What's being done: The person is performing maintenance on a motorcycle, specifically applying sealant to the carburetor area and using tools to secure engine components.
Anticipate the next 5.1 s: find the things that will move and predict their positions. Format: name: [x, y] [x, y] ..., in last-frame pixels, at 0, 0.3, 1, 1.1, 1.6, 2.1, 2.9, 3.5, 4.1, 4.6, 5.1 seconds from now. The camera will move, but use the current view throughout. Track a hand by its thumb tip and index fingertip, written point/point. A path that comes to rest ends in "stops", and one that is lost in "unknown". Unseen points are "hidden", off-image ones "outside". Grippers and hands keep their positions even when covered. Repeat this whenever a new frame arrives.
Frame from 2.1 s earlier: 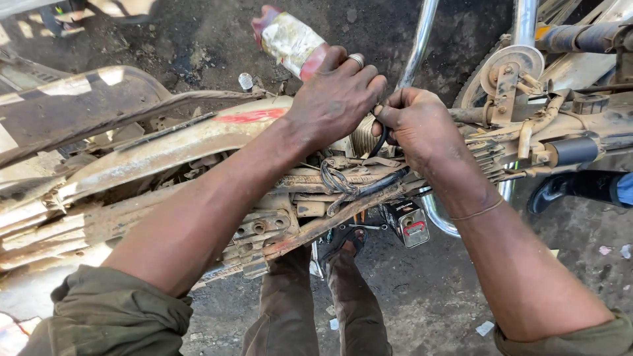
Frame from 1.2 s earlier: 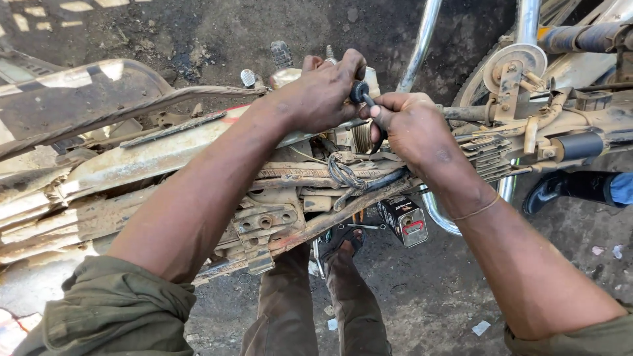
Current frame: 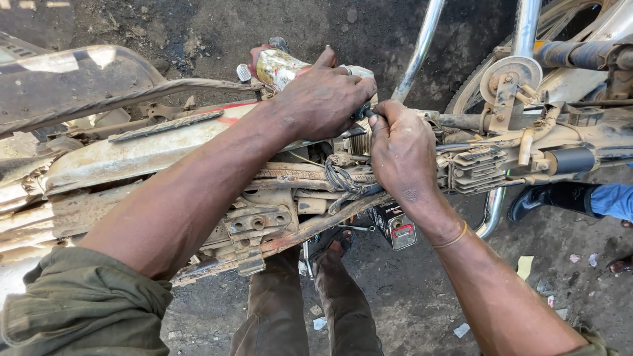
white and red sealant tube: [279, 68] [281, 69] [290, 65] [291, 64] [283, 50] [285, 44] [295, 38] [305, 49] [285, 64] [285, 62] [298, 46]
black cable with round rubber cap: [366, 112] [364, 113] [365, 113] [368, 109] [375, 107] [376, 120] [377, 114] [374, 112] [366, 118] [366, 122] [381, 138]
left hand: [351, 111]/[356, 99] [350, 114]/[354, 100] [346, 111]/[357, 102] [351, 109]/[362, 99] [367, 87]/[363, 91] [371, 88]/[366, 90] [368, 85]/[366, 84] [370, 104]/[367, 96] [352, 116]/[365, 99] [359, 110]/[363, 102] [381, 91]/[371, 93]
right hand: [377, 117]/[374, 120] [375, 115]/[375, 126] [373, 115]/[372, 127] [374, 113]/[372, 125] [375, 111]/[380, 129] [371, 117]/[375, 118] [372, 108]/[383, 106] [379, 118]/[379, 116] [376, 120]/[378, 120] [377, 124]/[381, 123] [372, 114]/[383, 116]

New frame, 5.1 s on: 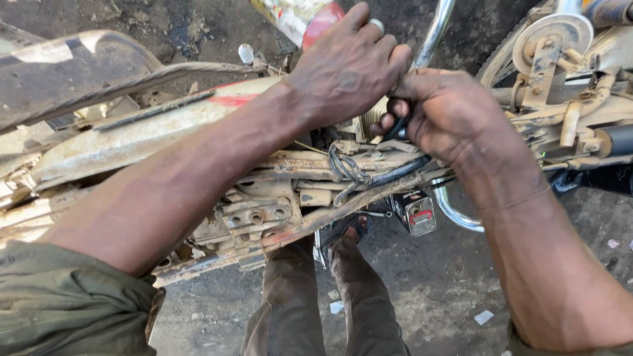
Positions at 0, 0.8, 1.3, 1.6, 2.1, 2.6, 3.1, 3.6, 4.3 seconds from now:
white and red sealant tube: [299, 14] [295, 24] [299, 28] [299, 34] [296, 39] [296, 38] [297, 7] outside [307, 23]
black cable with round rubber cap: [398, 119] [390, 87] [391, 94] [384, 101] [389, 101] [386, 102] [403, 98] [396, 105] [390, 88]
left hand: [398, 63]/[385, 66] [384, 75]/[383, 60] [383, 74]/[383, 71] [383, 79]/[379, 78] [383, 76]/[381, 74] [385, 83]/[381, 79] [399, 60]/[390, 62] [389, 63]/[386, 56] [383, 84]/[381, 72]
right hand: [387, 90]/[400, 93] [390, 92]/[404, 91] [396, 102]/[401, 106] [397, 108]/[398, 107] [397, 109]/[399, 106] [393, 110]/[402, 106] [399, 102]/[402, 98] [392, 90]/[396, 87] [383, 91]/[401, 97]

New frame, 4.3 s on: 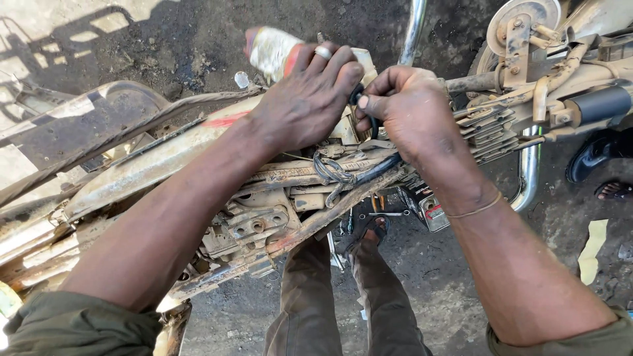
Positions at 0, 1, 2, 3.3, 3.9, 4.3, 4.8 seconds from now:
white and red sealant tube: [274, 52] [262, 69] [248, 84] [258, 74] [245, 65] [250, 53] [253, 58]
black cable with round rubber cap: [359, 96] [350, 104] [344, 115] [339, 108] [346, 100] [351, 101] [351, 96]
left hand: [351, 93]/[348, 83] [358, 121]/[342, 100] [332, 123]/[336, 108] [334, 122]/[334, 102] [331, 90]/[333, 87] [337, 78]/[331, 82] [348, 94]/[339, 77]
right hand: [355, 98]/[370, 102] [356, 110]/[361, 125] [359, 114]/[371, 123] [350, 109]/[367, 118] [361, 107]/[382, 110] [342, 98]/[351, 106] [355, 102]/[354, 119]

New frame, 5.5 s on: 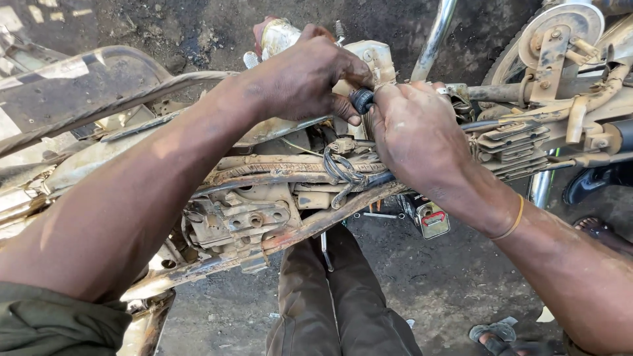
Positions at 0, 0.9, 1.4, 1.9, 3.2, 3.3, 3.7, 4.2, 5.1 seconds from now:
white and red sealant tube: [280, 39] [259, 50] [276, 38] [281, 42] [276, 55] [275, 53] [276, 64] [263, 69] [272, 53]
black cable with round rubber cap: [363, 101] [374, 97] [374, 91] [378, 93] [365, 102] [365, 102] [374, 100] [376, 98] [374, 91]
left hand: [363, 131]/[368, 105] [367, 100]/[359, 89] [365, 92]/[368, 81] [362, 102]/[372, 83] [359, 125]/[357, 99] [363, 127]/[356, 99] [369, 130]/[356, 100] [354, 110]/[356, 95] [364, 92]/[360, 85]
right hand: [374, 109]/[387, 119] [379, 105]/[378, 118] [380, 94]/[381, 125] [394, 102]/[393, 111] [377, 106]/[396, 125] [377, 107]/[394, 121] [388, 104]/[408, 120] [393, 106]/[400, 125] [378, 104]/[390, 120]

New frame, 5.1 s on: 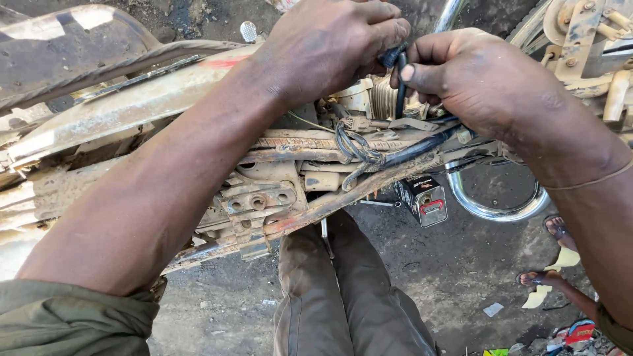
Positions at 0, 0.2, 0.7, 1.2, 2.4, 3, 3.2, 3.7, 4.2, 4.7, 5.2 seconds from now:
white and red sealant tube: [283, 5] [279, 7] [294, 5] [274, 14] hidden [292, 28] [298, 29] [303, 29] [297, 23] [304, 26] [297, 19]
black cable with round rubber cap: [397, 56] [400, 52] [390, 66] [382, 85] [404, 84] [399, 80] [400, 84] [397, 73] [399, 81] [396, 84] [395, 88]
left hand: [385, 57]/[382, 47] [402, 67]/[383, 47] [393, 99]/[396, 63] [375, 100]/[372, 61] [391, 57]/[384, 54] [378, 97]/[390, 59] [376, 83]/[391, 64] [405, 103]/[395, 70] [401, 107]/[389, 77] [391, 115]/[401, 85] [391, 119]/[396, 82]
right hand: [398, 72]/[413, 90] [405, 67]/[398, 90] [403, 77]/[420, 101] [395, 90]/[413, 109] [403, 82]/[399, 95] [398, 91]/[404, 105] [402, 101]/[416, 109] [398, 91]/[417, 87] [417, 93]/[415, 94] [411, 90]/[417, 110] [410, 86]/[419, 103]

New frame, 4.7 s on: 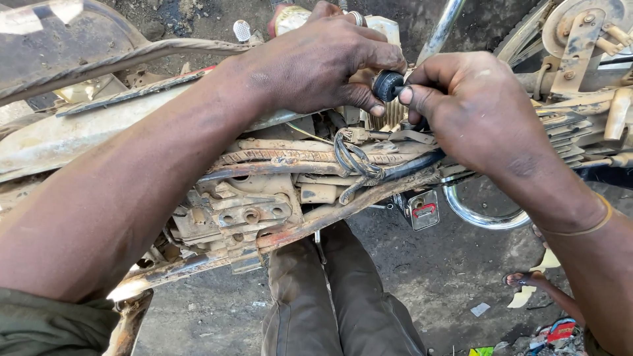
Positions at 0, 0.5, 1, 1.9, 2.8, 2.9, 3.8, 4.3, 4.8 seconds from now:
white and red sealant tube: [293, 21] [285, 13] [287, 8] outside outside outside [268, 6] [277, 17] outside
black cable with round rubber cap: [390, 86] [388, 90] [388, 85] [398, 71] [397, 67] [398, 62] [393, 79] [403, 83] [397, 74]
left hand: [384, 118]/[394, 87] [384, 123]/[390, 83] [392, 115]/[388, 81] [371, 61]/[377, 54] [389, 58]/[396, 37] [382, 56]/[391, 39] [375, 88]/[384, 65] [365, 65]/[382, 54] [397, 56]/[396, 45]
right hand: [405, 92]/[411, 114] [404, 89]/[414, 106] [402, 93]/[420, 99] [402, 70]/[416, 69] [400, 69]/[406, 82] [402, 62]/[410, 85] [413, 81]/[430, 108] [408, 87]/[409, 85] [403, 77]/[416, 82]

